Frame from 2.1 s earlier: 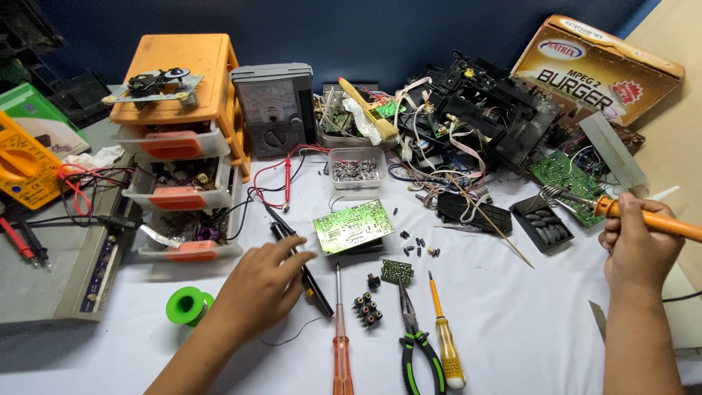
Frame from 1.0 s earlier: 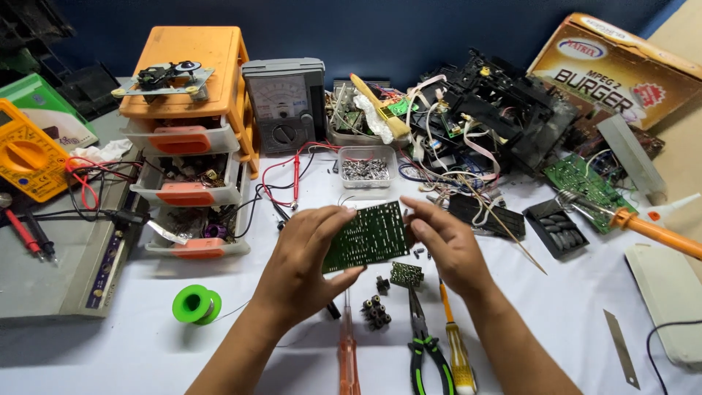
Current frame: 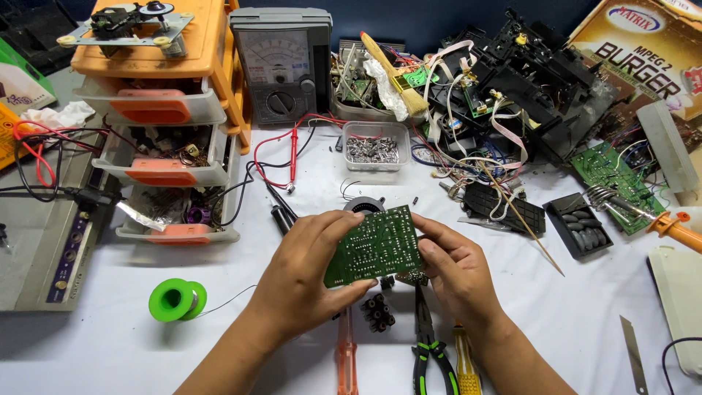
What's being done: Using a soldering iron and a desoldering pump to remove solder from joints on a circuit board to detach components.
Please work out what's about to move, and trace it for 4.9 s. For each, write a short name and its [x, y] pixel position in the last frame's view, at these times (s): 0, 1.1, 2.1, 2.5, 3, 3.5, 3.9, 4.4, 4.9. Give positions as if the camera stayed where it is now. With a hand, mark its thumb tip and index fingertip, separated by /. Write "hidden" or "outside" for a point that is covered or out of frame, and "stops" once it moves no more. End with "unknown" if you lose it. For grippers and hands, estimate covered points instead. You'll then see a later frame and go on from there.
green rectangular circuit board: [373, 247] [380, 244] [385, 245] [383, 243] [385, 244] [387, 241] stops
left hand: [372, 281]/[359, 218] [392, 279]/[366, 216] [396, 280]/[372, 219] [395, 275]/[370, 216] [397, 276]/[374, 216] [399, 278]/[376, 213] stops
right hand: [422, 245]/[411, 216] [405, 260]/[399, 254] [410, 262]/[410, 260] [411, 258]/[408, 259] [411, 257]/[408, 259] [414, 258]/[410, 259] [417, 257]/[413, 255] [407, 261]/[398, 257] [407, 261]/[399, 256]

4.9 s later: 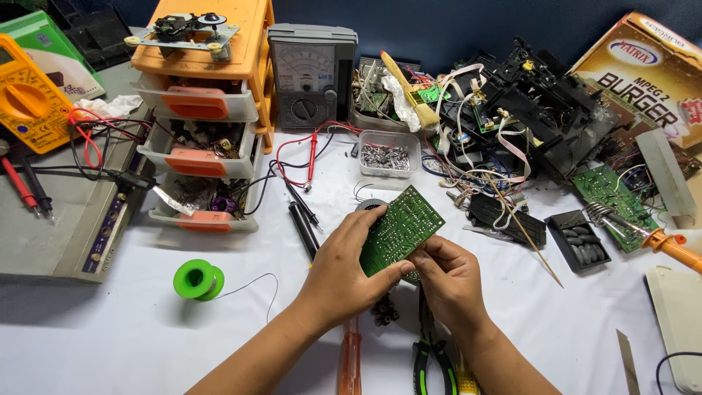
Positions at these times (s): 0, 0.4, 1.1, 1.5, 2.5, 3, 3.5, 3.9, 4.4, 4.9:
green rectangular circuit board: [399, 232] [401, 232] [388, 225] [389, 231] [383, 225] [388, 215] stops
black and yellow desoldering pump: [307, 237] [307, 237] [307, 237] [307, 237] [307, 237] [307, 237] [307, 237] [307, 237] [324, 262] [321, 256]
left hand: [411, 265]/[386, 208] [411, 262]/[389, 207] [391, 261]/[368, 195] [381, 264]/[361, 192] [373, 257]/[368, 195] [373, 243]/[393, 182] [352, 220]/[362, 175] [287, 213]/[290, 165] [305, 275]/[328, 268] [319, 276]/[334, 265]
right hand: [414, 256]/[406, 251] [416, 256]/[412, 259] [425, 246]/[416, 232] [423, 251]/[414, 244] [428, 248]/[424, 225] [422, 230]/[421, 227] [425, 233]/[422, 230] [463, 210]/[456, 226] [640, 278]/[616, 301] [701, 259]/[701, 252]

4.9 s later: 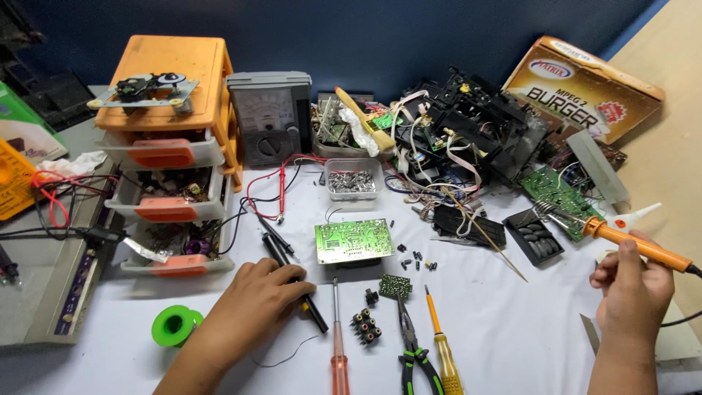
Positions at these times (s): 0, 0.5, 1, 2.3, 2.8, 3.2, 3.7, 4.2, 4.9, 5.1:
orange-handled soldering iron: [609, 234] [645, 244] [643, 215] [451, 256] [447, 248] [445, 245] [446, 245] [445, 241] [451, 271] [451, 270]
black and yellow desoldering pump: [296, 285] [300, 278] [221, 232] [330, 169] [329, 172] [331, 172] stops
left hand: [299, 305]/[312, 293] [299, 291]/[314, 275] [232, 246]/[231, 222] [336, 183]/[347, 180] stops
right hand: [629, 240]/[630, 234] [672, 248]/[659, 241] [652, 227]/[639, 216] [443, 250]/[441, 250] [443, 243]/[441, 245] [442, 240]/[439, 242] [443, 240]/[439, 242] [441, 237]/[438, 239] [442, 265]/[440, 263] [440, 266]/[438, 263]

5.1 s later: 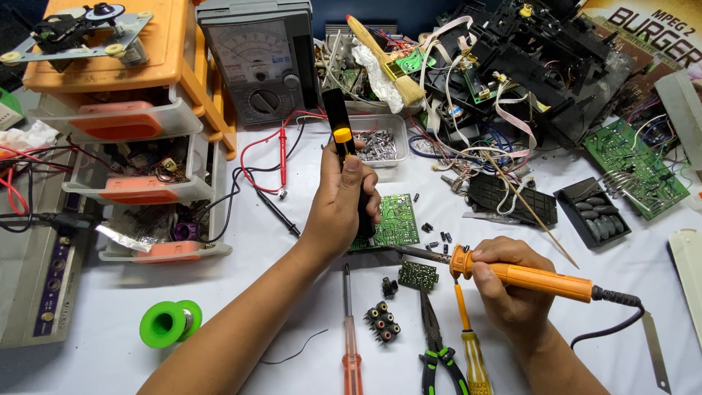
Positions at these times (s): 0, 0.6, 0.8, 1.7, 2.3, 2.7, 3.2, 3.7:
orange-handled soldering iron: [494, 270] [492, 269] [492, 261] [492, 265] [492, 265] [492, 265] [525, 262] [651, 254]
black and yellow desoldering pump: [348, 160] [348, 160] [348, 160] [343, 158] [353, 163] [356, 164] [320, 137] [273, 139]
left hand: [353, 159]/[366, 150] [354, 159]/[366, 151] [355, 159]/[366, 151] [346, 157]/[361, 150] [360, 164]/[371, 154] [363, 167]/[375, 159] [332, 154]/[342, 132] [194, 104]/[272, 130]
right hand: [480, 264]/[477, 259] [476, 264]/[477, 260] [478, 254]/[482, 252] [477, 256]/[480, 255] [477, 257]/[480, 255] [477, 256]/[479, 256] [512, 254]/[514, 254] [671, 252]/[676, 252]

